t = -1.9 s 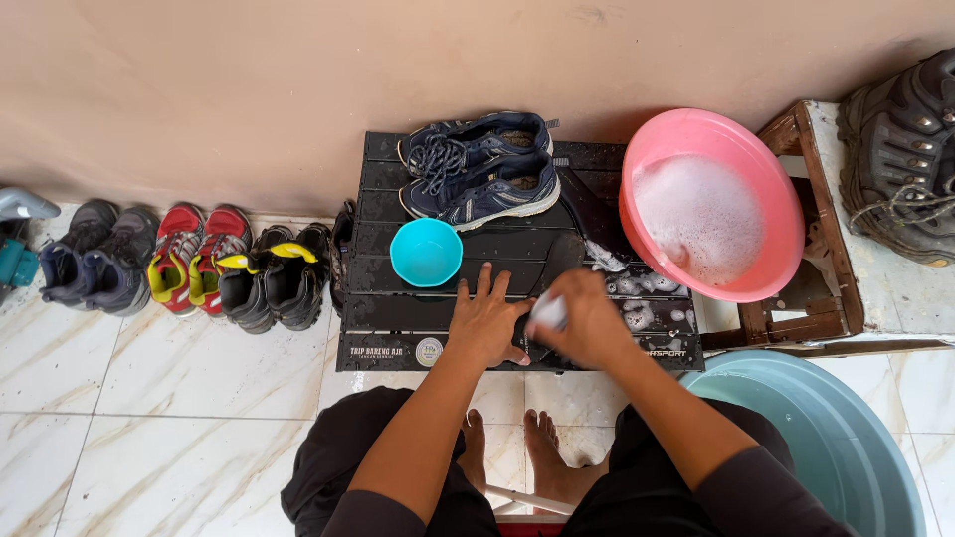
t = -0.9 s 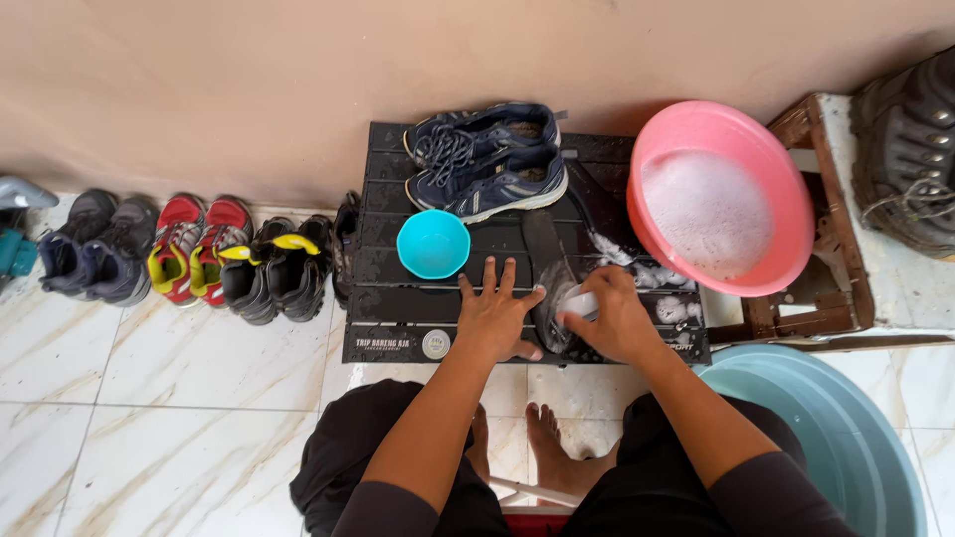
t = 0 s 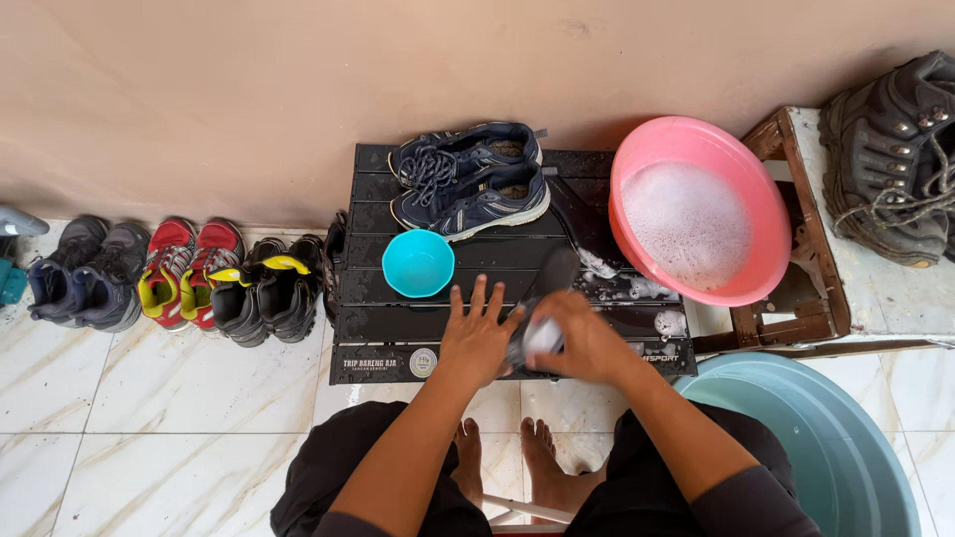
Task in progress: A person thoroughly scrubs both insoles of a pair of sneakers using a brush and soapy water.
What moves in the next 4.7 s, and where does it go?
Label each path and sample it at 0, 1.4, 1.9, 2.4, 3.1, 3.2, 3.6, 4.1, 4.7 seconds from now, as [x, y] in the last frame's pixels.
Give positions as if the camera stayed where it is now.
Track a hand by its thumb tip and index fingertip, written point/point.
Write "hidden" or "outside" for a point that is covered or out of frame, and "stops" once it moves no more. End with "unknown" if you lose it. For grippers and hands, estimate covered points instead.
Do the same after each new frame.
small white scrub brush: [542, 339] [576, 276] [560, 278] [535, 312] [539, 292] [528, 300] [557, 272] [566, 267] [552, 282]
dark sneaker insole: [540, 306] [534, 307] [528, 312] [508, 319] [531, 309] [531, 307] [532, 307] [531, 311] [520, 318]
left hand: [505, 369]/[516, 312] [515, 413]/[524, 335] [507, 411]/[521, 340] [490, 402]/[500, 349] [532, 423]/[528, 339] [529, 425]/[528, 337] [527, 422]/[530, 338] [509, 411]/[509, 343] [504, 413]/[508, 347]
right hand: [529, 362]/[532, 325] [559, 281]/[580, 259] [547, 281]/[561, 263] [523, 323]/[525, 302] [524, 300]/[536, 287] [516, 310]/[523, 289] [541, 276]/[561, 258] [548, 267]/[565, 253] [543, 284]/[550, 273]

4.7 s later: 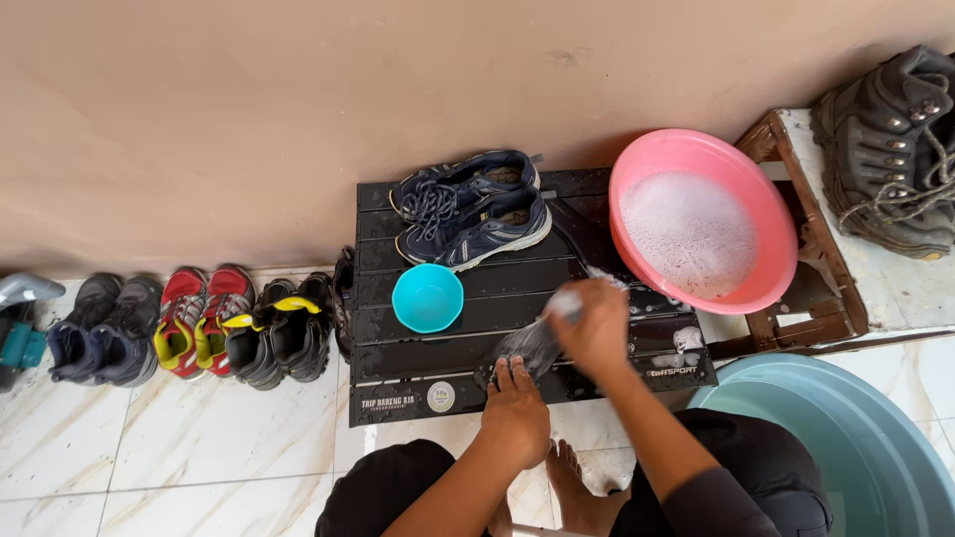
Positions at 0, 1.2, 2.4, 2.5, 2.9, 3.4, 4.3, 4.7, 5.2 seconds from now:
small white scrub brush: [563, 306] [534, 329] [559, 305] [552, 317] [560, 314] [555, 320] stops
left hand: [528, 442]/[525, 374] [523, 445]/[517, 385] [543, 451]/[516, 373] [544, 451]/[519, 375] [533, 444]/[519, 373] [530, 449]/[515, 374] [538, 450]/[520, 376] [553, 448]/[543, 377] [533, 434]/[540, 372]
right hand: [554, 309]/[559, 296] [518, 340]/[528, 320] [546, 310]/[562, 299] [541, 324]/[551, 314] [542, 321]/[554, 307] [540, 326]/[559, 312] [545, 323]/[561, 313] [549, 333]/[565, 316] [545, 332]/[564, 311]

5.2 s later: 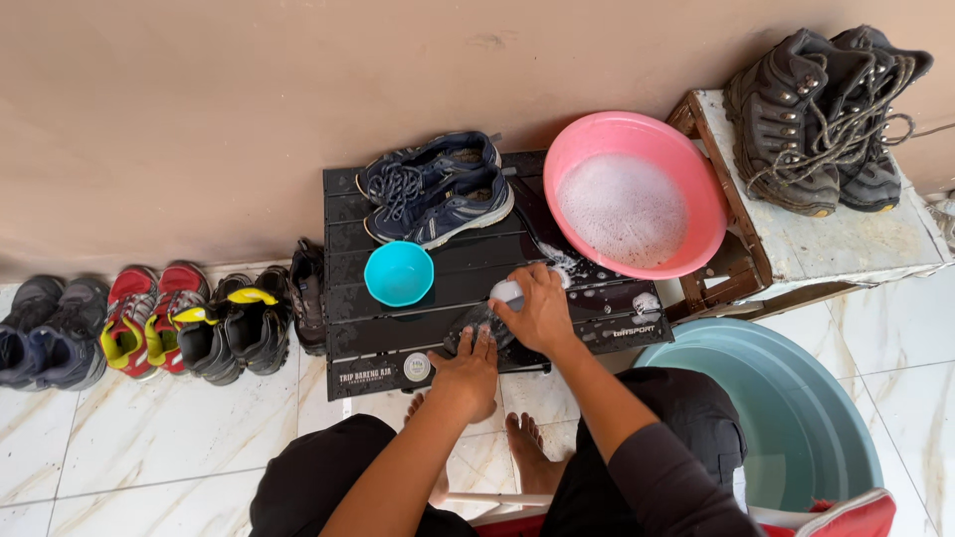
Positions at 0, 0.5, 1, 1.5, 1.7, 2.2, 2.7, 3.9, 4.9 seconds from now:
small white scrub brush: [507, 294] [485, 317] [503, 295] [522, 279] [515, 294] [490, 312] [490, 308] [498, 306] [510, 302]
left hand: [485, 400]/[491, 344] [497, 410]/[489, 346] [494, 399]/[488, 337] [491, 386]/[479, 340] [490, 384]/[477, 341] [486, 376]/[469, 332] [353, 313]/[320, 315] [444, 301]/[434, 292] [471, 394]/[466, 336]
right hand: [494, 304]/[512, 284] [478, 332]/[480, 315] [491, 303]/[504, 287] [511, 286]/[529, 269] [501, 301]/[517, 289] [476, 322]/[484, 303] [476, 319]/[487, 303] [487, 318]/[495, 301] [502, 312]/[510, 296]

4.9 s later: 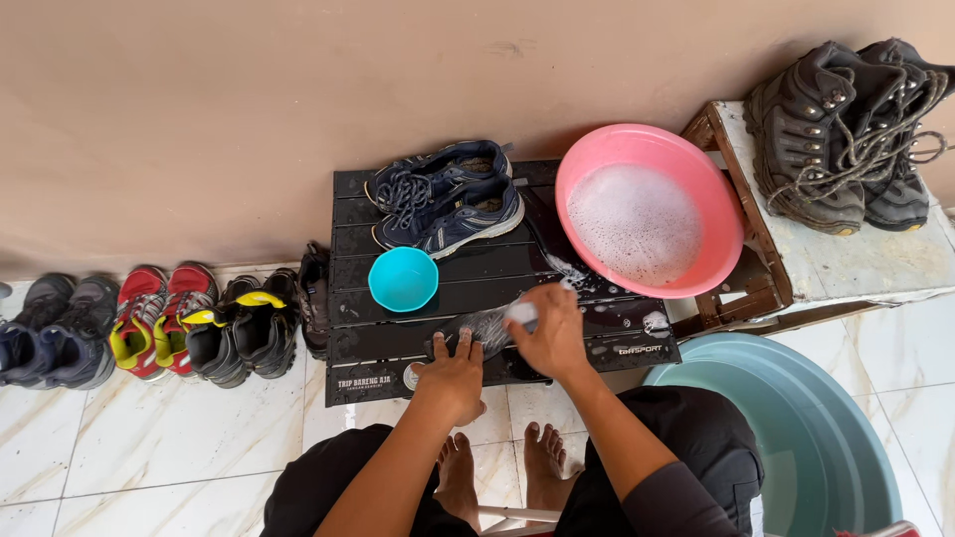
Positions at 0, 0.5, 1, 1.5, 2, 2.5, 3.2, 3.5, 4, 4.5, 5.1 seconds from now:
small white scrub brush: [521, 315] [538, 302] [523, 315] [506, 344] [513, 330] [519, 305] [486, 302] [490, 291] [521, 285] [495, 329] [519, 301]
left hand: [479, 408]/[475, 347] [449, 427]/[467, 364] [482, 406]/[474, 354] [483, 395]/[476, 349] [481, 389]/[475, 348] [480, 412]/[473, 354] [471, 427]/[478, 354] [477, 430]/[479, 350] [463, 414]/[476, 358] [487, 411]/[473, 353] [471, 398]/[467, 369]
right hand: [512, 325]/[522, 309] [529, 310]/[540, 293] [512, 323]/[518, 308] [494, 356]/[498, 335] [503, 344]/[508, 325] [510, 314]/[513, 300] [474, 314]/[479, 293] [479, 300]/[486, 278] [509, 294]/[510, 286] [487, 348]/[488, 317] [508, 309]/[516, 294]

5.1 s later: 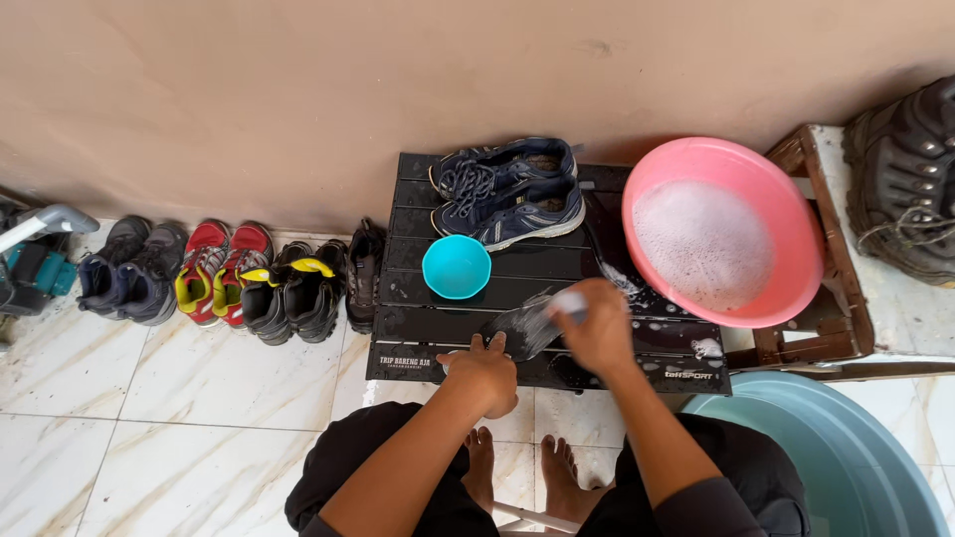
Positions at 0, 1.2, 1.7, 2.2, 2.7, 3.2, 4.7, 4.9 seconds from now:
small white scrub brush: [567, 304] [565, 319] [608, 315] [587, 333] [617, 311] [615, 288] [545, 318] [581, 295]
dark sneaker insole: [530, 322] [539, 317] [545, 314] [552, 326] [545, 308] [544, 315] [523, 344] [532, 342]
left hand: [506, 394]/[504, 364] [494, 383]/[508, 346] [509, 354]/[506, 337] [531, 343]/[524, 327] [548, 353]/[556, 349] [536, 346]/[528, 310] [534, 423]/[544, 355] [542, 419]/[546, 356]
right hand: [555, 311]/[565, 297] [558, 327]/[569, 314] [597, 326]/[617, 307] [578, 343]/[590, 333] [607, 317]/[620, 309] [600, 293]/[620, 276] [534, 328]/[541, 312] [568, 296]/[586, 290]

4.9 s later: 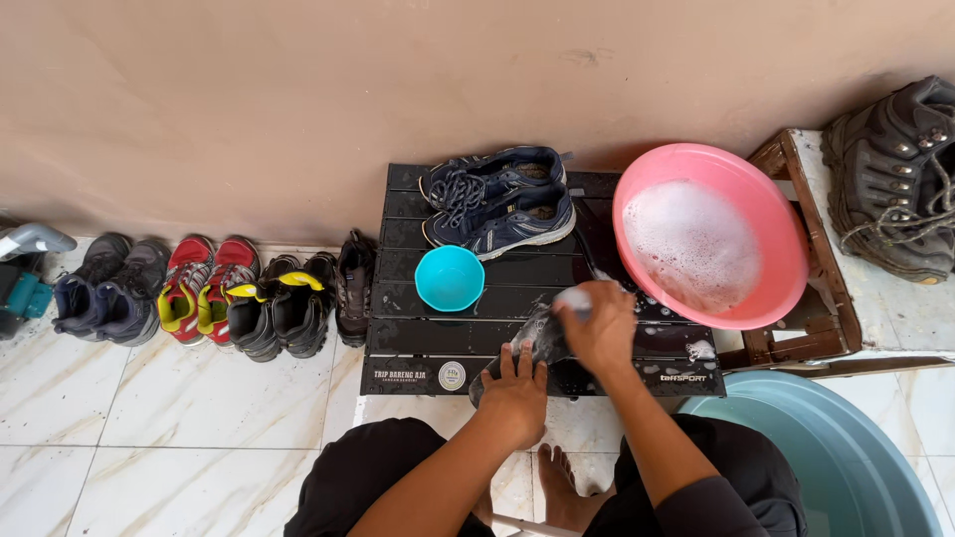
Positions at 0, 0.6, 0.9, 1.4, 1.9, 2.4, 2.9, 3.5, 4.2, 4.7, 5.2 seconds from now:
small white scrub brush: [573, 301] [538, 346] [574, 325] [577, 328] [596, 314] [660, 261] [672, 240] [567, 283] [517, 335] [524, 340] [536, 334]
dark sneaker insole: [525, 349] [520, 353] [526, 345] [528, 337] [540, 327] [538, 336] [546, 323] [528, 333] [520, 338] [524, 340] [524, 332]
left hand: [536, 427]/[539, 363] [537, 431]/[532, 361] [531, 417]/[534, 360] [526, 408]/[530, 356] [521, 357]/[531, 339] [522, 341]/[525, 300] [512, 376]/[534, 330] [503, 427]/[517, 360] [516, 426]/[513, 365] [526, 422]/[519, 369] [532, 422]/[515, 356]
right hand: [559, 302]/[578, 296] [527, 357]/[534, 340] [560, 330]/[569, 321] [563, 338]/[575, 325] [582, 321]/[598, 311] [643, 272]/[661, 262] [653, 247]/[666, 232] [544, 301]/[555, 284] [506, 349]/[508, 337] [512, 358]/[518, 330] [529, 349]/[537, 324]

